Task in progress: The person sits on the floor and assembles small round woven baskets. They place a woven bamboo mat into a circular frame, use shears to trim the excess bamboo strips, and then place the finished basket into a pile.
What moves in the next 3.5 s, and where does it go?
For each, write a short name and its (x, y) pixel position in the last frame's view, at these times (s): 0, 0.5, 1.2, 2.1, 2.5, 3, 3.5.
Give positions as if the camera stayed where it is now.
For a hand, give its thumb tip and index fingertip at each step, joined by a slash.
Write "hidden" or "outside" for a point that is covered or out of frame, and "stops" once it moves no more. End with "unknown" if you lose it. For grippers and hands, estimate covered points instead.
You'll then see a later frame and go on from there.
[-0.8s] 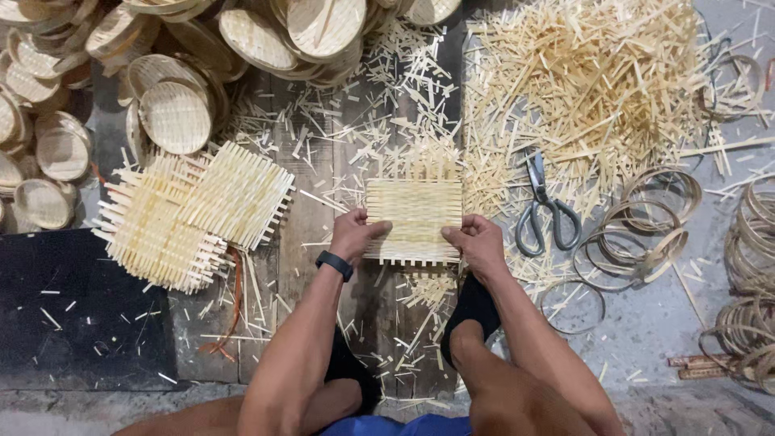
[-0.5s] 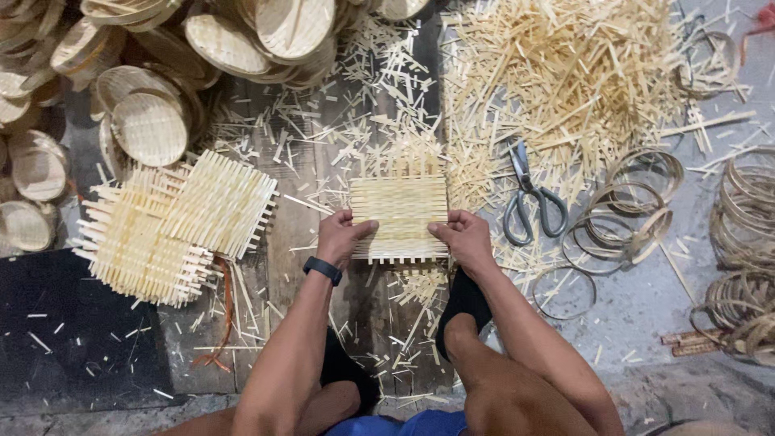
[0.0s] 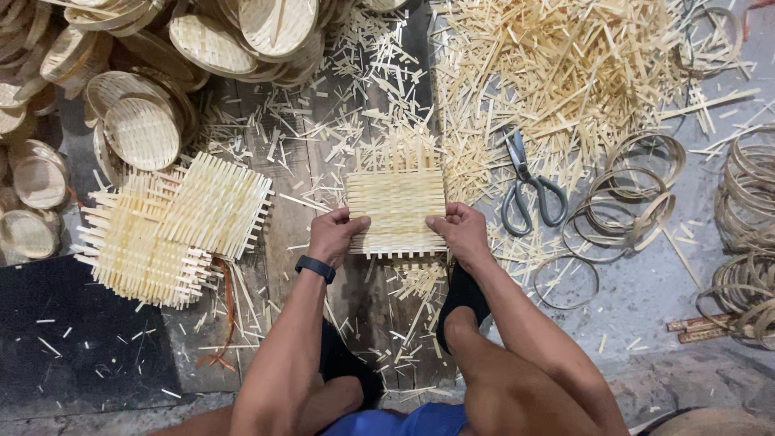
thin bamboo strip hoop: hidden hidden hidden (507, 323) (453, 328) (436, 337) (394, 254)
left hand: (366, 221)/(363, 212) (367, 220)/(362, 213) (358, 220)/(347, 209) (427, 191)/(441, 189) (381, 202)/(408, 241) (333, 206)/(365, 274) (310, 205)/(333, 224)
right hand: (429, 221)/(434, 215) (429, 221)/(435, 215) (472, 214)/(479, 203) (473, 294)/(467, 273) (428, 278)/(424, 267) (388, 274)/(390, 264) (470, 199)/(444, 224)

